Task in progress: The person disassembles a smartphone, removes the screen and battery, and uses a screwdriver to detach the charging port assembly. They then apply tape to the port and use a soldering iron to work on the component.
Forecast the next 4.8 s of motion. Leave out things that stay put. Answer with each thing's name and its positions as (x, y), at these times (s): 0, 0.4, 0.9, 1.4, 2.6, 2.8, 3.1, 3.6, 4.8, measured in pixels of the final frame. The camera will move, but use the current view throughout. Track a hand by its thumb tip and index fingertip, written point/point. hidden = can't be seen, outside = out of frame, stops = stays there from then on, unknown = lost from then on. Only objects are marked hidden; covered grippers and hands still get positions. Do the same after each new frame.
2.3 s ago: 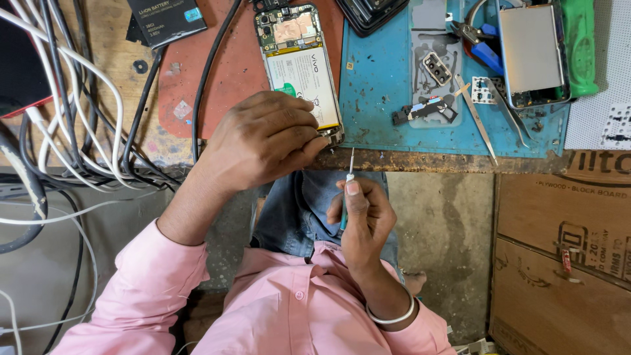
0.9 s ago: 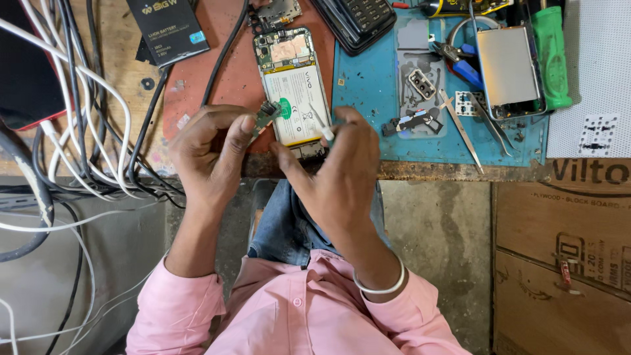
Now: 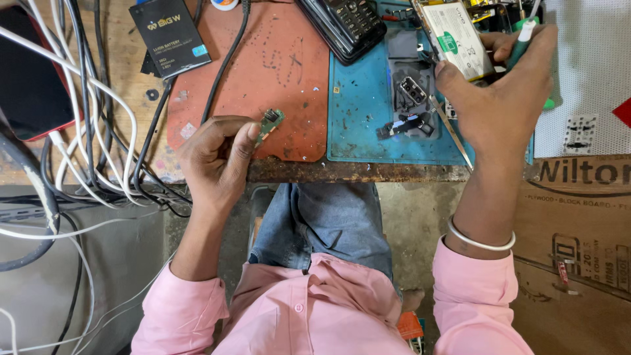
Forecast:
opened smartphone with white battery: (454, 37) (485, 6) (480, 1) (486, 5) stops
small green charging port board: (268, 123) (271, 124) (280, 122) (286, 125) (280, 115) (286, 118) (283, 119) (291, 128) (279, 113)
small green and white screwdriver: (524, 37) (525, 19) outside (337, 131) (347, 122) (347, 127) (349, 126) (338, 135) (466, 55)
left hand: (254, 127)/(252, 128) (256, 129)/(256, 129) (271, 136)/(262, 125) (265, 129)/(264, 113) (269, 135)/(269, 111) (274, 137)/(274, 114) (269, 136)/(273, 114) (275, 140)/(278, 121) (267, 132)/(267, 111)
right hand: (447, 76)/(505, 55) (476, 40)/(521, 4) (461, 23)/(508, 1) (291, 138)/(322, 143) (297, 131)/(329, 134) (296, 133)/(329, 135) (297, 137)/(330, 138) (293, 145)/(320, 144) (442, 78)/(446, 66)

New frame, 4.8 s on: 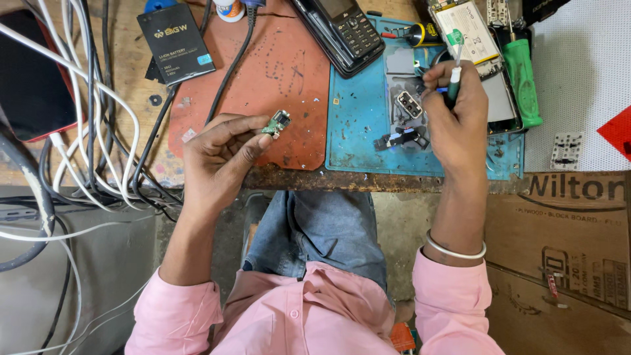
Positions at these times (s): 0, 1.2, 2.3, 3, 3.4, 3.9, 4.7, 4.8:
small green charging port board: (276, 124) (273, 121) (273, 123) (280, 120) (283, 114) (293, 126) (299, 140) (300, 142)
small green and white screwdriver: (455, 77) (459, 77) (439, 45) (534, 57) hidden hidden hidden hidden
left hand: (264, 143)/(265, 122) (262, 139)/(261, 118) (261, 141)/(262, 121) (264, 141)/(266, 123) (277, 146)/(273, 115) (282, 147)/(283, 123) (291, 160)/(289, 131) (292, 163)/(290, 134)
right hand: (432, 97)/(435, 86) (424, 76)/(432, 61) (434, 62)/(437, 42) (558, 69)/(557, 46) (532, 106)/(538, 97) (322, 141)/(332, 117) (320, 142)/(323, 123) (320, 145)/(321, 124)

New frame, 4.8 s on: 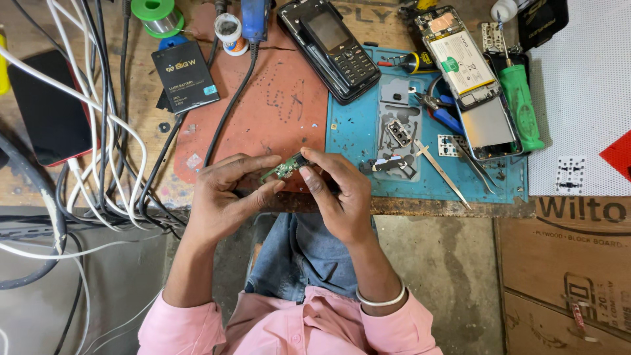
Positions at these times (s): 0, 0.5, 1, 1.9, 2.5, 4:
small green charging port board: (286, 169) (283, 175) (280, 171) (273, 156) (274, 161) (277, 161)
left hand: (278, 189)/(277, 161) (277, 194)/(273, 168) (275, 190)/(271, 164) (254, 168)/(258, 153) (253, 173)/(257, 160) (259, 172)/(263, 158)
right hand: (306, 172)/(307, 151) (302, 177)/(303, 163) (299, 172)/(300, 159) (325, 198)/(338, 192) outside (550, 188)/(575, 35)

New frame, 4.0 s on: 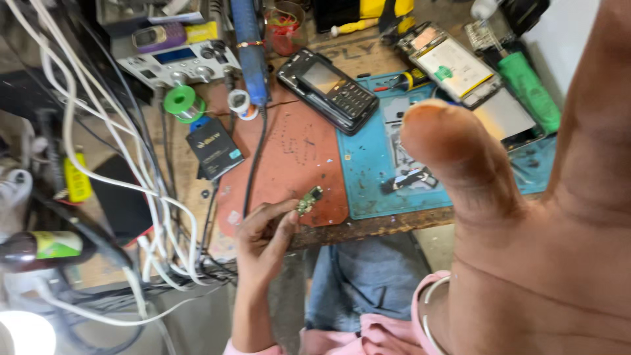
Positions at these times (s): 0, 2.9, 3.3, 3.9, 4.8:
small green charging port board: (309, 201) (291, 169) (300, 184) (292, 222) (297, 231)
yellow tape dispenser: hidden hidden outside (277, 192) (283, 196)
left hand: (295, 215)/(296, 201) (278, 189)/(276, 176) (288, 203)/(282, 190) (286, 237)/(276, 240) (290, 240)/(277, 241)

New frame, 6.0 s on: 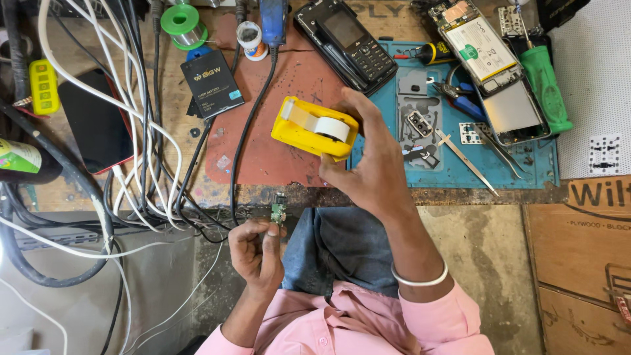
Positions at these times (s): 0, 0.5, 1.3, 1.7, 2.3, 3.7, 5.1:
small green charging port board: (279, 208) (296, 211) (301, 214) (283, 219) (285, 214) (291, 208) (291, 208)
yellow tape dispenser: (314, 129) (295, 144) stops
left hand: (271, 232)/(261, 228) (285, 227)/(285, 227) (294, 231)/(296, 225) (274, 236)/(274, 228) (277, 231)/(277, 225) (274, 229)/(261, 221) (74, 102)/(52, 81)
right hand: (322, 159)/(346, 99) (306, 27)/(306, 23) (282, 41)/(282, 27) (281, 42)/(289, 28) (313, 203)/(309, 190) (313, 222)/(335, 188) (320, 244)/(327, 234)

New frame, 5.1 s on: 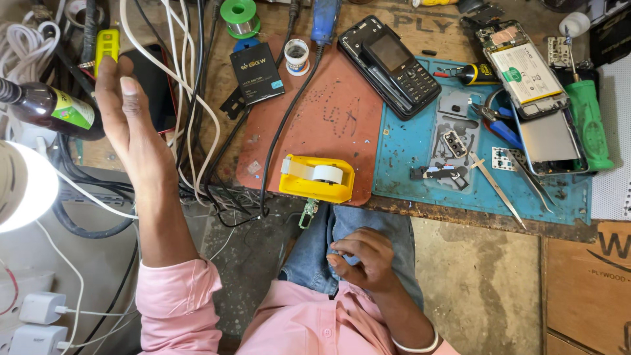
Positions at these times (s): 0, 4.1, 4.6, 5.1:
right hand: (328, 256)/(336, 247) (327, 228)/(334, 221) stops

